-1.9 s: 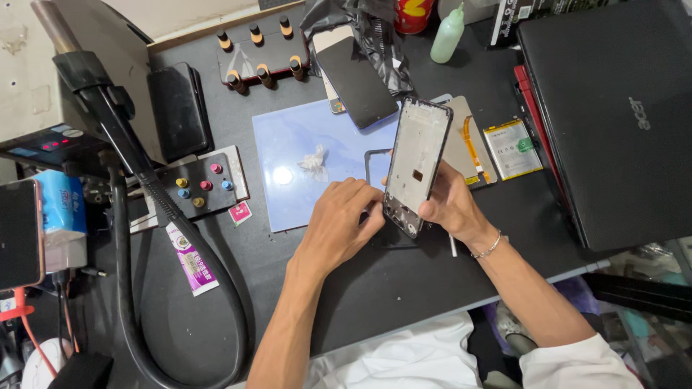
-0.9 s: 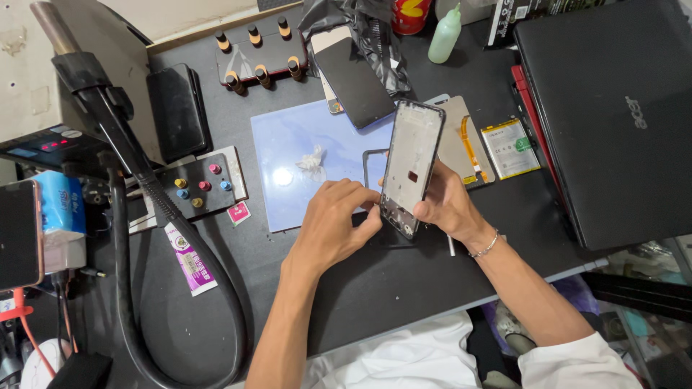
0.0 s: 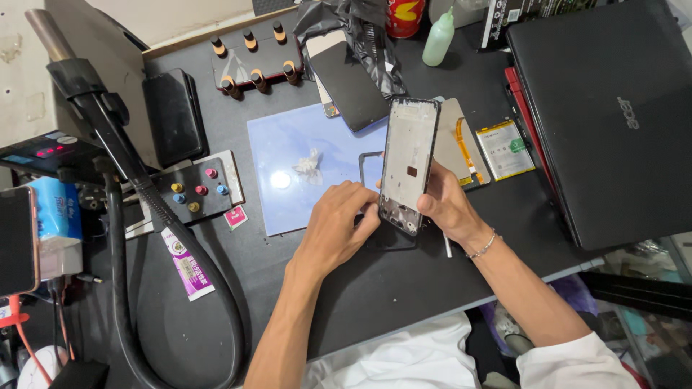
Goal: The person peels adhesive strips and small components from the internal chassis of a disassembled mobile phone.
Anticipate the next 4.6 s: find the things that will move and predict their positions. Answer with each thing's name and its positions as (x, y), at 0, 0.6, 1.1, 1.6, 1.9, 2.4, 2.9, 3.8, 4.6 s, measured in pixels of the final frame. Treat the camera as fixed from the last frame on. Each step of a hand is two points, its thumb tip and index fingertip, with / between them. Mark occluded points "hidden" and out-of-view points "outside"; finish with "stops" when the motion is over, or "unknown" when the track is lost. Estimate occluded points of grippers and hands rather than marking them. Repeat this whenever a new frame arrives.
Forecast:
right hand: (422, 205)/(394, 160) (421, 205)/(393, 160) (420, 203)/(393, 165) (415, 200)/(386, 165) (415, 201)/(388, 167) (413, 201)/(389, 168) (407, 206)/(385, 165) (409, 200)/(388, 164) (406, 205)/(383, 166)

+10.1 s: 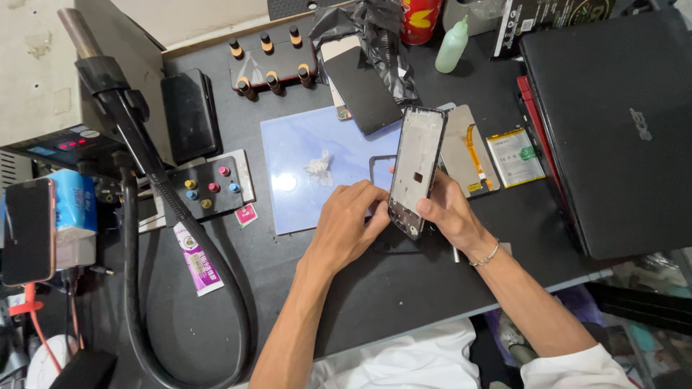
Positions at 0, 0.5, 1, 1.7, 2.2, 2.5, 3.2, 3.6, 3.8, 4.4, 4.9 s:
right hand: (421, 206)/(400, 166) (418, 208)/(399, 169) (421, 204)/(400, 169) (418, 208)/(399, 170) (418, 206)/(399, 172) (417, 205)/(398, 171) (423, 203)/(401, 170) (414, 210)/(395, 177) (416, 209)/(397, 175) (434, 199)/(405, 165) (419, 211)/(400, 172)

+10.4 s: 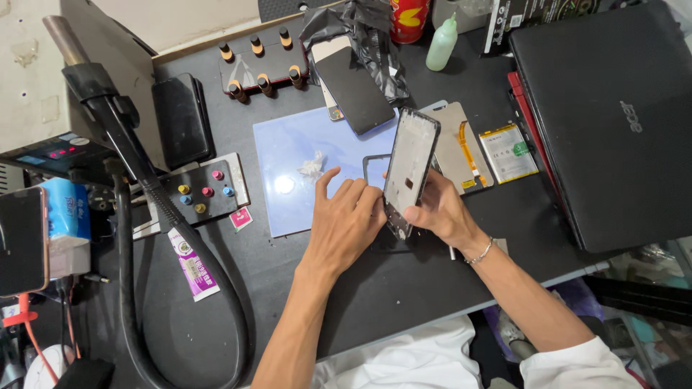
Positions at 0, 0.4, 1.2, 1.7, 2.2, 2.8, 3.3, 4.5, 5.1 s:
phone chassis with silver plate and black rim: (411, 173) (416, 171) (415, 165) (399, 172) (396, 174) (401, 171) (397, 177) (395, 177) (401, 176)
left hand: (379, 203)/(375, 198) (373, 200)/(372, 199) (359, 196)/(357, 190) (379, 211)/(376, 207) (383, 209)/(378, 204) (380, 202)/(377, 199) (381, 209)/(379, 197) (381, 210)/(379, 199) (379, 206)/(377, 203)
right hand: (407, 214)/(395, 172) (416, 210)/(396, 171) (434, 193)/(398, 163) (420, 201)/(388, 179) (413, 203)/(387, 181) (420, 199)/(389, 182) (412, 212)/(389, 178) (408, 213)/(387, 180) (418, 209)/(389, 179)

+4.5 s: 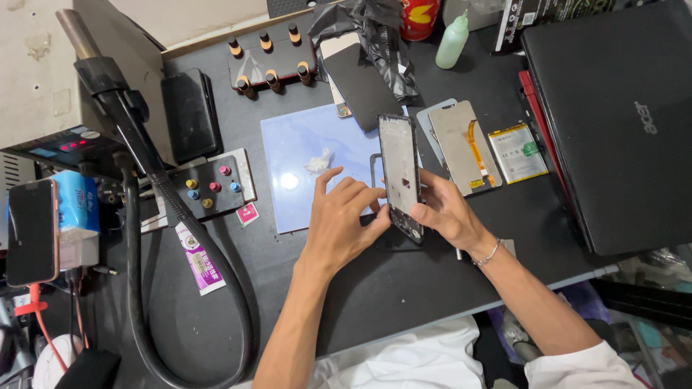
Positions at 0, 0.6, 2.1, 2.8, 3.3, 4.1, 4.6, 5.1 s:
right hand: (414, 212)/(394, 178) (424, 208)/(395, 178) (418, 210)/(393, 178) (420, 208)/(395, 178) (425, 204)/(394, 181) (422, 208)/(394, 178) (428, 205)/(395, 179) (434, 204)/(395, 179)

